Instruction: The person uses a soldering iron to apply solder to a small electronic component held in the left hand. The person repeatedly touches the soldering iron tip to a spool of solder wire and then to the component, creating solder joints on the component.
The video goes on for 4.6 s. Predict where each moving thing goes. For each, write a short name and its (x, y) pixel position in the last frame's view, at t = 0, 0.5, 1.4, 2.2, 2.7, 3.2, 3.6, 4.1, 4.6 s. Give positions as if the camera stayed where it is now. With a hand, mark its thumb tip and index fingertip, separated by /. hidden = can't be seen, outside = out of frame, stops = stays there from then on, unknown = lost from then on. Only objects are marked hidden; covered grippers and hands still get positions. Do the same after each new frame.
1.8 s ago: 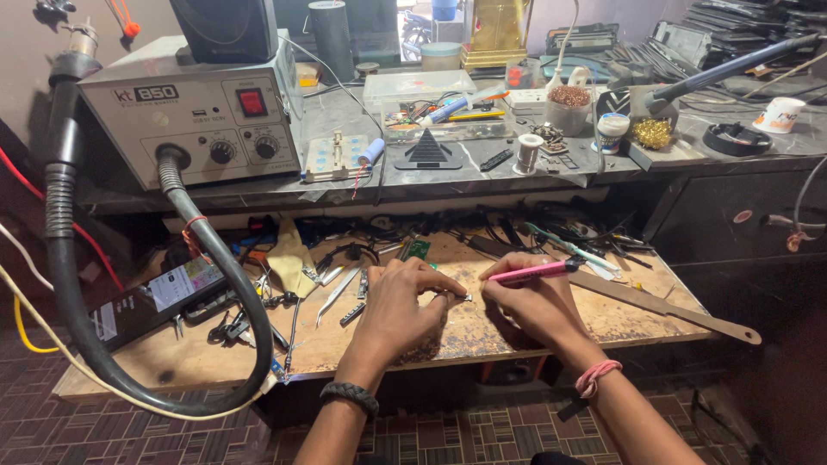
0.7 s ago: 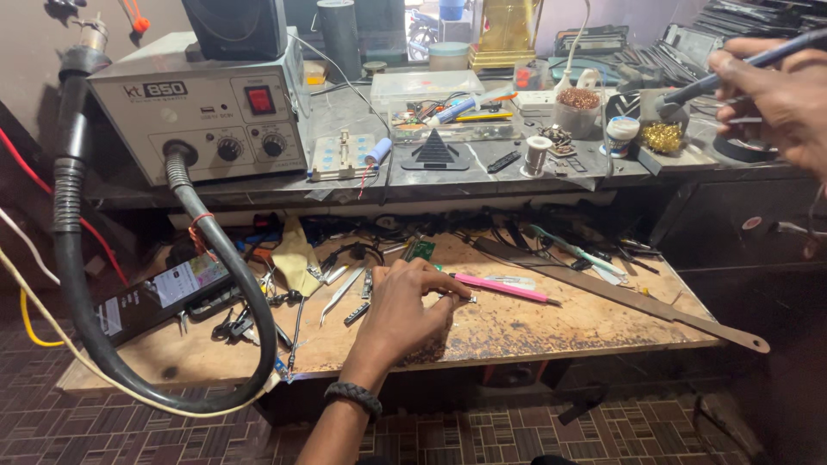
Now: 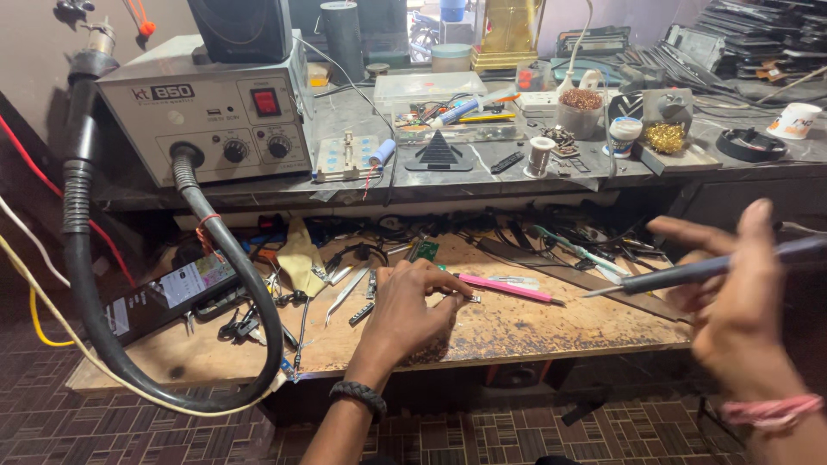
pink utility knife: (509, 288) (509, 288) (509, 288) (509, 288) (509, 288) (509, 288) (509, 288) (509, 288) (487, 285)
blue soldering iron: (717, 266) (578, 270) (616, 268) (610, 266) (603, 270) (604, 271) (608, 272) (612, 267) (574, 276)
right hand: (771, 204)/(658, 231) (536, 266)/(532, 266) (572, 251)/(573, 261) (568, 252)/(570, 260) (561, 255)/(563, 263) (565, 262)/(565, 261) (563, 260)/(566, 262) (570, 258)/(571, 259) (537, 270)/(512, 267)

